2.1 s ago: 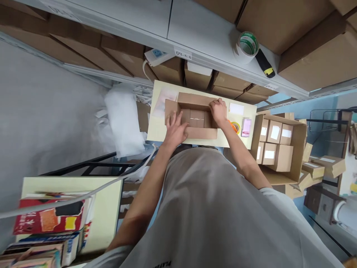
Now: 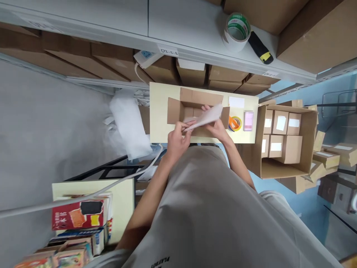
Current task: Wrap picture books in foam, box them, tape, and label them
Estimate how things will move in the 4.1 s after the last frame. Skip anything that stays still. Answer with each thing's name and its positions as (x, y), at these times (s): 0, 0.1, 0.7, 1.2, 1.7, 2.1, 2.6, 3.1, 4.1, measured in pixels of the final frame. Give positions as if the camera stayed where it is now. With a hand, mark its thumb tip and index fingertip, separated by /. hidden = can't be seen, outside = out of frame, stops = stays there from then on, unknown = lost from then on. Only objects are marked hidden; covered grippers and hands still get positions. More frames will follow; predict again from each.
small cardboard box: (196, 110) (196, 110) (199, 114) (200, 115) (200, 117) (200, 113) (200, 119) stops
foam-wrapped picture book: (204, 118) (202, 116) (196, 116) (201, 117) (201, 117) (201, 117) (201, 117) hidden hidden
left hand: (193, 128)/(188, 128) (194, 127)/(188, 126) (188, 117)/(180, 106) (175, 121)/(163, 110) (198, 137)/(188, 114) (189, 122)/(180, 104) (186, 116)/(182, 103) (184, 119)/(183, 115) (200, 120)/(202, 118)
right hand: (197, 122)/(199, 110) (199, 121)/(199, 111) (197, 110)/(197, 114) (216, 117)/(212, 110) (205, 139)/(212, 119) (214, 124)/(218, 114) (215, 115)/(218, 108) (215, 117)/(216, 117) (227, 126)/(229, 122)

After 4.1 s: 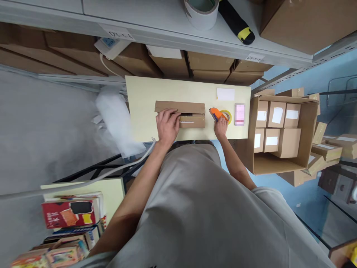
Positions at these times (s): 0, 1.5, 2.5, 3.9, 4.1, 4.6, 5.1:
orange and blue tape dispenser: (220, 115) (156, 123) (165, 114) (231, 116) (230, 117) (228, 118) (223, 115)
left hand: (179, 117)/(182, 115) (164, 114)/(165, 113) (148, 111)/(147, 112) (166, 115)/(164, 115) stops
right hand: (216, 122)/(218, 117) (171, 128)/(184, 124) (170, 120)/(190, 118) (227, 123)/(237, 122) (223, 125)/(233, 123) (218, 120)/(222, 120) (220, 119)/(222, 117)

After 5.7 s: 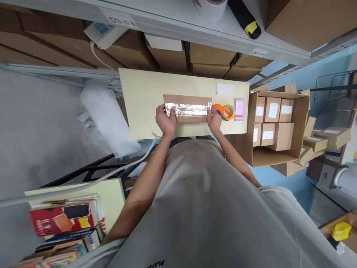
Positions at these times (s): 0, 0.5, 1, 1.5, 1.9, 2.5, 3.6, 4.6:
small cardboard box: (188, 109) (183, 106) (172, 101) (162, 96) stops
orange and blue tape dispenser: (224, 112) (224, 112) (224, 112) (223, 110) (223, 109) (211, 119) (212, 140) (221, 132)
left hand: (174, 108)/(168, 105) (161, 105)/(163, 100) (163, 123)/(159, 115) (158, 124)/(154, 119) (193, 130)/(192, 128) (211, 129)/(209, 128) (202, 139)/(201, 139) (181, 132)/(180, 133)
right hand: (206, 106)/(210, 106) (209, 104)/(209, 105) (197, 121)/(198, 118) (216, 117)/(222, 111) (219, 115)/(221, 113) (211, 124)/(206, 124) (215, 148)/(215, 143) (220, 138)/(225, 134)

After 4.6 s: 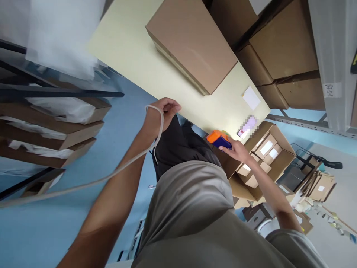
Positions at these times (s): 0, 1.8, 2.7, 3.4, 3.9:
small cardboard box: (191, 43) (197, 31) (216, 61) (211, 64) (194, 64)
orange and blue tape dispenser: (219, 140) (215, 117) (236, 127) (227, 102) hidden
left hand: (180, 107)/(177, 108) (212, 81)/(201, 55) (208, 93)/(206, 73) (199, 84)/(199, 52) (221, 80)/(213, 56)
right hand: (218, 147)/(223, 145) (205, 122)/(210, 122) (226, 128)/(228, 128) (218, 106)/(220, 102) unknown

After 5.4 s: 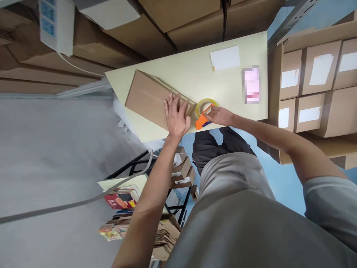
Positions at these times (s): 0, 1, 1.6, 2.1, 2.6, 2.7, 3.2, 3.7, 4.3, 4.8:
small cardboard box: (159, 101) (161, 101) (161, 101) (160, 102) (170, 104) (170, 103) (164, 108) (171, 111) (165, 88) (158, 90)
orange and blue tape dispenser: (206, 113) (204, 75) (217, 87) stops
left hand: (189, 117)/(190, 102) (196, 115)/(193, 105) (195, 115)/(193, 105) (195, 120)/(188, 100) (157, 67)/(145, 58) (155, 66)/(151, 70) (133, 108)/(137, 109) (148, 111)/(154, 110) (153, 118)/(149, 104) (150, 114)/(137, 96)
right hand: (211, 114)/(203, 114) (202, 85)/(202, 79) (211, 97)/(215, 89) (187, 95)/(185, 102) (207, 103)/(200, 110) (203, 104)/(193, 111) (180, 107)/(189, 108) (179, 111)/(186, 107) (186, 105)/(186, 91) (217, 98)/(218, 90)

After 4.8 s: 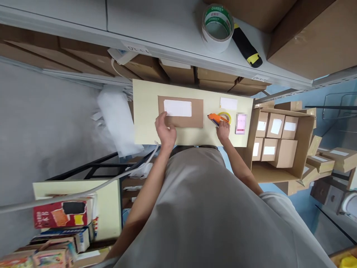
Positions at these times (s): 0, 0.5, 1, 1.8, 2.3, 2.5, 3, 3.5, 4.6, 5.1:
orange and blue tape dispenser: (220, 119) (217, 108) outside (146, 15) hidden hidden hidden hidden hidden hidden
white shipping label: (229, 103) (229, 103) (229, 103) (229, 103) (224, 105) (225, 105) (226, 104) (229, 103) (237, 106) (240, 107)
left hand: (171, 127)/(166, 112) (208, 121)/(208, 118) (176, 79)/(167, 57) (213, 111)/(214, 111) (214, 109)/(217, 105) (214, 108)/(216, 104) (219, 105)/(218, 103) (226, 101)/(226, 100) (228, 109)/(231, 102) (230, 110)/(231, 102)
right hand: (217, 127)/(218, 121) (212, 117)/(212, 115) (146, 24)/(147, 3) (235, 112)/(234, 110) (233, 108)/(231, 107) (233, 107)/(232, 106) (235, 104)/(232, 105) (233, 105)/(232, 105) (246, 102)/(243, 106) (250, 105)/(245, 109)

